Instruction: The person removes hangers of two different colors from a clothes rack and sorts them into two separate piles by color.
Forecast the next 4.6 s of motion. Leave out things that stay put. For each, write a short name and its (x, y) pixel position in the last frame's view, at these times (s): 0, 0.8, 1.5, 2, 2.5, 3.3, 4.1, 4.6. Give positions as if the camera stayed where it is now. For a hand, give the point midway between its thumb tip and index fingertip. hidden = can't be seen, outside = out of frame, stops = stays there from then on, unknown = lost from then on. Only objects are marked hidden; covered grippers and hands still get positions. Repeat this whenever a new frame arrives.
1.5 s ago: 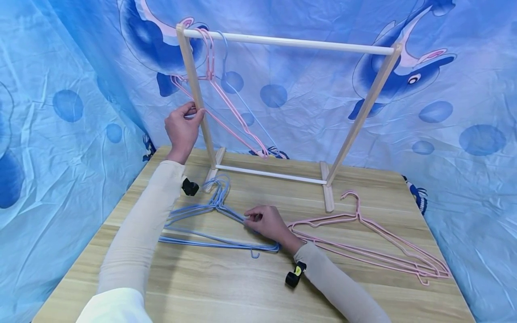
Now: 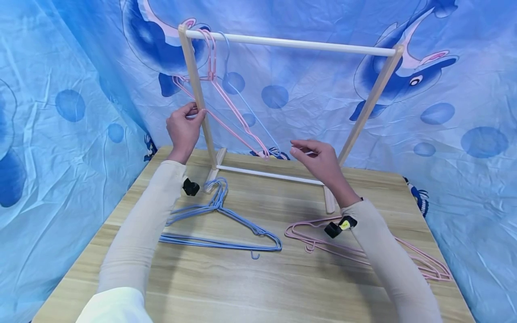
blue wire hanger: (230, 100) (230, 100) (231, 99) (240, 92) (261, 90) (286, 127) (280, 165) (262, 189)
right hand: (287, 145) (256, 115) (250, 109) (259, 100) (288, 103) (318, 141) (307, 173) (287, 193)

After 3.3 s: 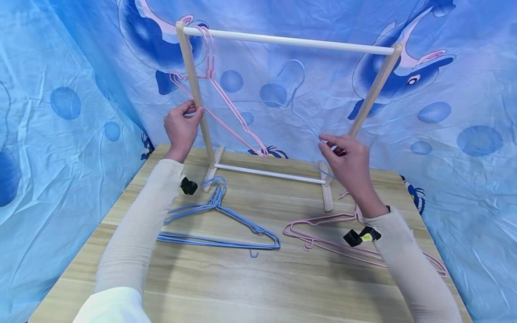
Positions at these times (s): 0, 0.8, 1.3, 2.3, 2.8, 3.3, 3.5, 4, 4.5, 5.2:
blue wire hanger: (285, 126) (279, 164) (261, 188) (217, 211) (216, 214) (216, 217) stops
right hand: (317, 140) (306, 172) (286, 191) (239, 214) (237, 218) (238, 220) (238, 221) (251, 204) (273, 167) (257, 118)

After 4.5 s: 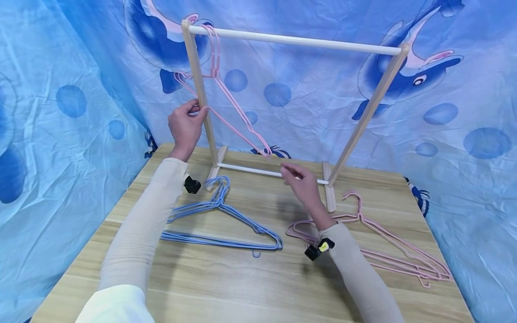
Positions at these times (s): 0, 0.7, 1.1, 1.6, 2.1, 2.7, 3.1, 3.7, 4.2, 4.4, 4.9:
pink wire hanger: (221, 98) (221, 98) (221, 98) (221, 98) (224, 98) (235, 87) (251, 87) (292, 114) (326, 136) (334, 147) (348, 177)
right hand: (277, 167) (262, 118) (248, 113) (238, 116) (242, 111) (256, 102) (279, 106) (323, 132) (357, 153) (367, 163) (381, 192)

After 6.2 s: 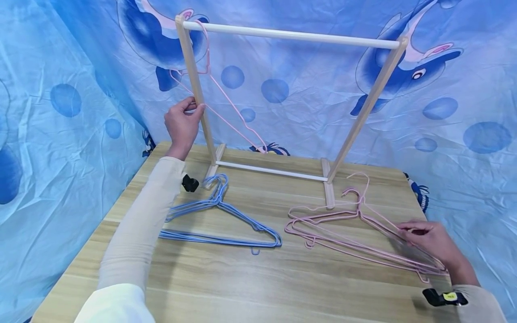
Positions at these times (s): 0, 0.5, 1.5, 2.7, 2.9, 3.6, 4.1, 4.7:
pink wire hanger: (214, 95) (214, 95) (214, 95) (214, 95) (214, 95) (215, 96) (219, 90) (241, 90)
right hand: (398, 232) (394, 240) (371, 206) (265, 116) (251, 111) (234, 111) (242, 104) (270, 111)

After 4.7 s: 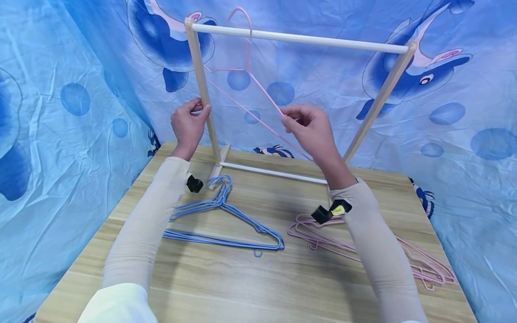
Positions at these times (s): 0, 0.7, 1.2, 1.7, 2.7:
pink wire hanger: (248, 92) (289, 123) (317, 157) (342, 190) (367, 226)
right hand: (276, 113) (325, 143) (358, 175) (386, 205) (412, 241)

